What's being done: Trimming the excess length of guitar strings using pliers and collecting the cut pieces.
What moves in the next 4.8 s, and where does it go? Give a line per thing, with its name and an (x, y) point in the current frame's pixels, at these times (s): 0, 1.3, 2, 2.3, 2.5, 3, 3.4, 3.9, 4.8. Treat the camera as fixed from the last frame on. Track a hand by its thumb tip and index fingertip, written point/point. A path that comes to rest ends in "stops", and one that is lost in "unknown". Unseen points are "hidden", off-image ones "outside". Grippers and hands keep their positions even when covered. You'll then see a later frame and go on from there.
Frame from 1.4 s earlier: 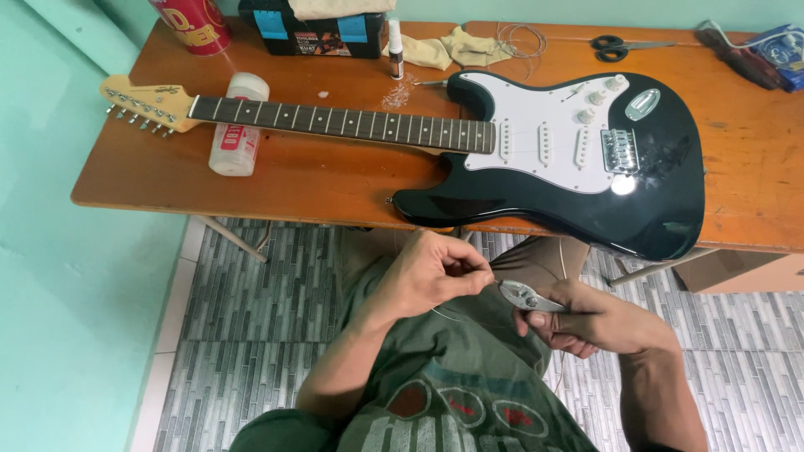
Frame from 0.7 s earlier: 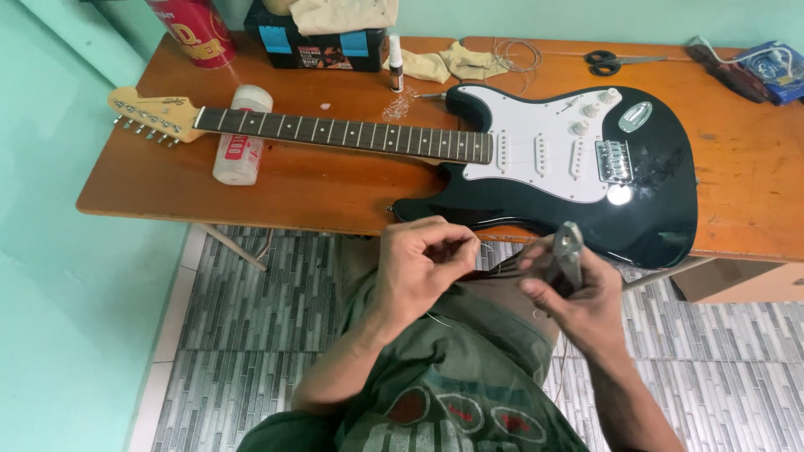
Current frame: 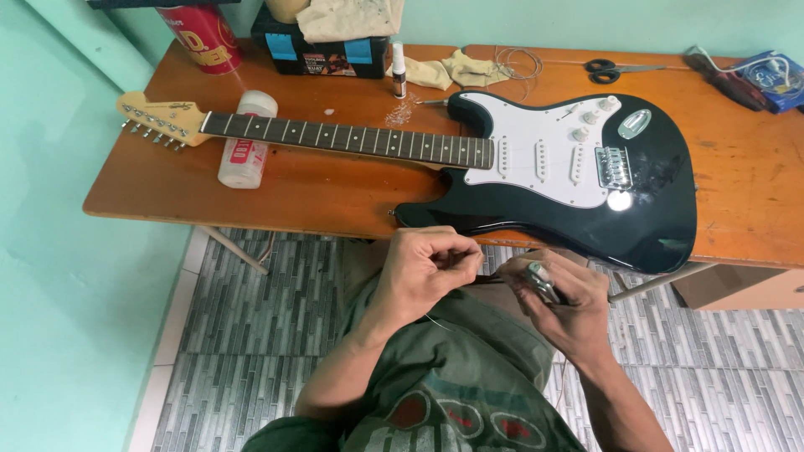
metal pliers: (541, 280) (646, 85) (582, 104) (576, 88) stops
thin guitar string: (485, 265) (458, 260) (445, 216) (421, 285) (403, 295) (370, 314) (340, 202) (352, 201) (589, 138)
left hand: (483, 261)/(481, 264) (304, 171)/(312, 159) (238, 141)/(244, 141) (120, 215)/(125, 230) unknown
right hand: (502, 271)/(501, 276) (643, 102)/(648, 93) (593, 103)/(592, 79) (619, 73)/(623, 50) (577, 138)/(572, 120) (374, 208)/(366, 192) (353, 206)/(351, 195) (363, 206)/(360, 200) (571, 153)/(575, 153)

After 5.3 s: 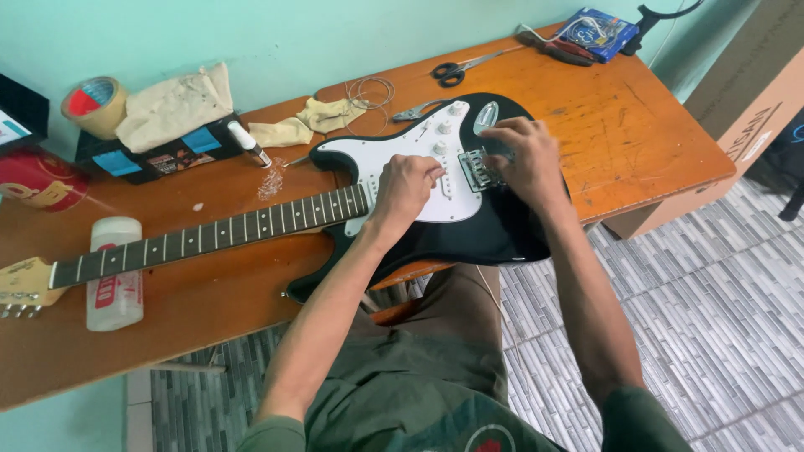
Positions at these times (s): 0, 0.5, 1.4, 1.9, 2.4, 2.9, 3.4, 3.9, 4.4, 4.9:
thin guitar string: (450, 172) (474, 165) (470, 159) (457, 180) (494, 101) (399, 154) (293, 212) (306, 168) (351, 229) (359, 233)
left hand: (443, 168)/(443, 171) (441, 166)/(442, 171) (433, 167)/(435, 169) (475, 120)/(506, 162) (404, 76)/(445, 49) outside (292, 199)/(314, 203) (211, 186)/(234, 167) (334, 224)/(357, 221) (333, 237)/(360, 236)
right hand: (486, 161)/(481, 139) (509, 159)/(511, 151) (644, 83)/(639, 82) (454, 171)/(459, 187) (541, 121)/(540, 125) (599, 31)/(596, 45) (340, 171)/(323, 112) (467, 161)/(447, 157) (360, 214)/(358, 222) (367, 217)/(363, 224)

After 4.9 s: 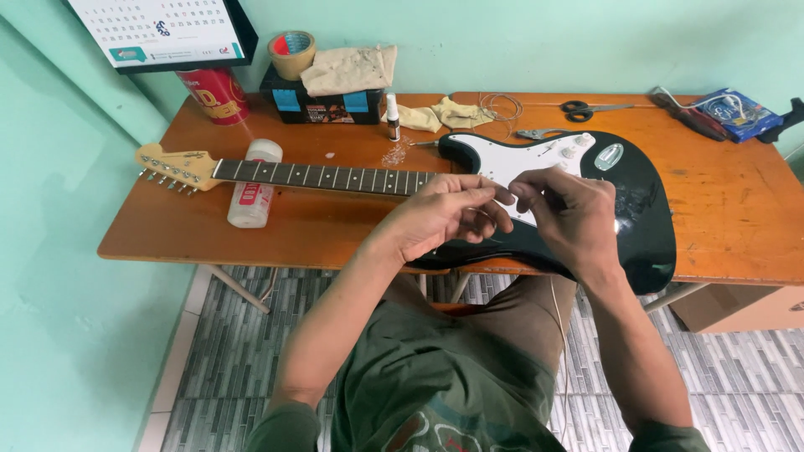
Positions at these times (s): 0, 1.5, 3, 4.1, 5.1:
thin guitar string: (510, 195) (515, 228) (510, 219) (496, 224) (501, 175)
left hand: (489, 190)/(509, 198) (477, 213)/(492, 229) (466, 197)/(484, 205) (485, 217)/(498, 235) (435, 154)/(454, 167)
right hand: (521, 183)/(517, 187) (528, 201)/(514, 204) (536, 209)/(555, 182) (510, 222)/(500, 223) (562, 179)/(543, 184)

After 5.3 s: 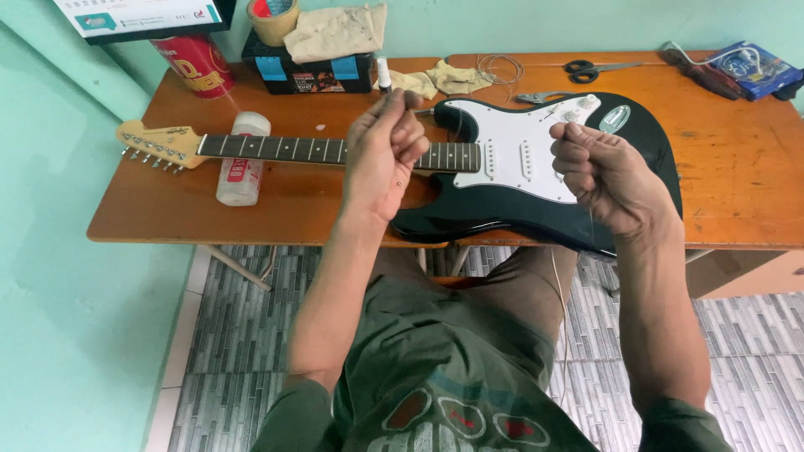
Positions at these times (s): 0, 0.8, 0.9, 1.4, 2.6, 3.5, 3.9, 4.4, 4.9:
thin guitar string: (528, 128) (503, 169) (500, 170) (505, 180) (502, 174) (500, 186) (503, 188) (514, 205) (512, 194)
left hand: (397, 93)/(419, 100) (475, 156)/(488, 170) (488, 165)/(508, 183) (489, 168)/(509, 191) (469, 164)/(488, 187) (443, 169)/(464, 184) (467, 185)/(490, 197) (498, 193)/(523, 209) (488, 191)/(507, 211)
right hand: (577, 125)/(561, 130) (552, 182)/(570, 150) (516, 172)/(516, 140) (508, 186)/(508, 152) (509, 188)/(504, 162) (641, 127)/(583, 180) (524, 175)/(522, 144) (550, 176)/(506, 144) (539, 189)/(516, 188)

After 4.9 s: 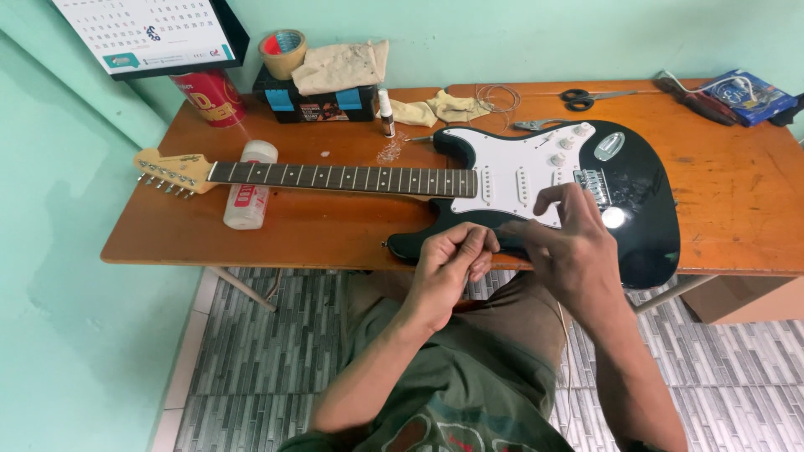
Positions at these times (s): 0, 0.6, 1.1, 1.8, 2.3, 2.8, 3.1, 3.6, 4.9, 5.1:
thin guitar string: (502, 231) (508, 235) (494, 236) (510, 225) (494, 240) (490, 229) (491, 242) stops
left hand: (480, 229)/(498, 248) (481, 245)/(500, 251) (471, 233)/(483, 249) (470, 236)/(483, 254) (494, 241)/(493, 271) (472, 235)/(484, 260) (466, 235)/(475, 261) (471, 234)/(482, 248) (485, 248)/(488, 244) (496, 246)/(496, 244)
right hand: (529, 226)/(506, 226) (565, 187)/(536, 212) (497, 243)/(533, 201) (529, 220)/(501, 223) (495, 217)/(482, 204) (498, 224)/(467, 214) (494, 252)/(480, 208) (478, 249)/(492, 194) (509, 231)/(491, 229) (500, 237)/(488, 228)

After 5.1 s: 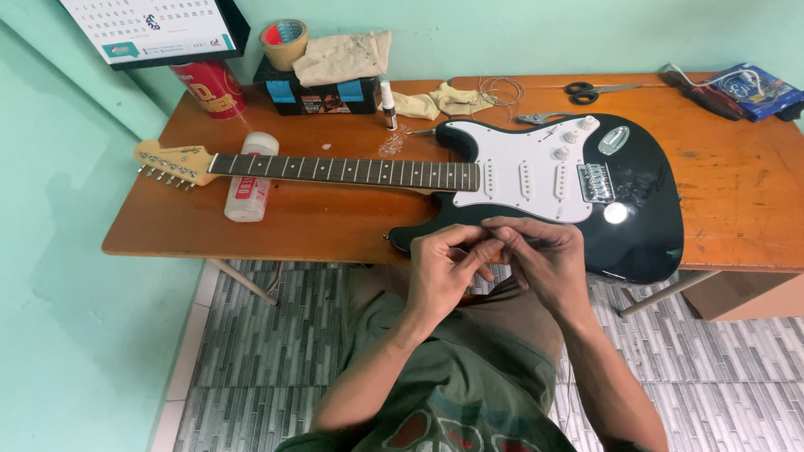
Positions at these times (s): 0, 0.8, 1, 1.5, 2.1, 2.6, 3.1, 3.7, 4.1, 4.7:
thin guitar string: (492, 240) (489, 238) (492, 235) (487, 244) (498, 239) (491, 264) (486, 262) (480, 267) (485, 260) (487, 257)
left hand: (498, 241)/(499, 239) (474, 238)/(482, 248) (474, 236)/(481, 240) (474, 238)/(480, 241) (477, 243)/(484, 237) (489, 260)/(491, 253) (482, 258)/(486, 254) (477, 251)/(481, 249) (476, 248)/(483, 243) (481, 252)/(491, 248)
right hand: (502, 232)/(491, 222) (507, 234)/(483, 227) (508, 233)/(487, 230) (489, 249)/(490, 235) (565, 210)/(531, 237) (501, 254)/(489, 230) (490, 250)/(488, 232) (498, 248)/(472, 235) (504, 254)/(482, 232) (506, 256)/(490, 254)

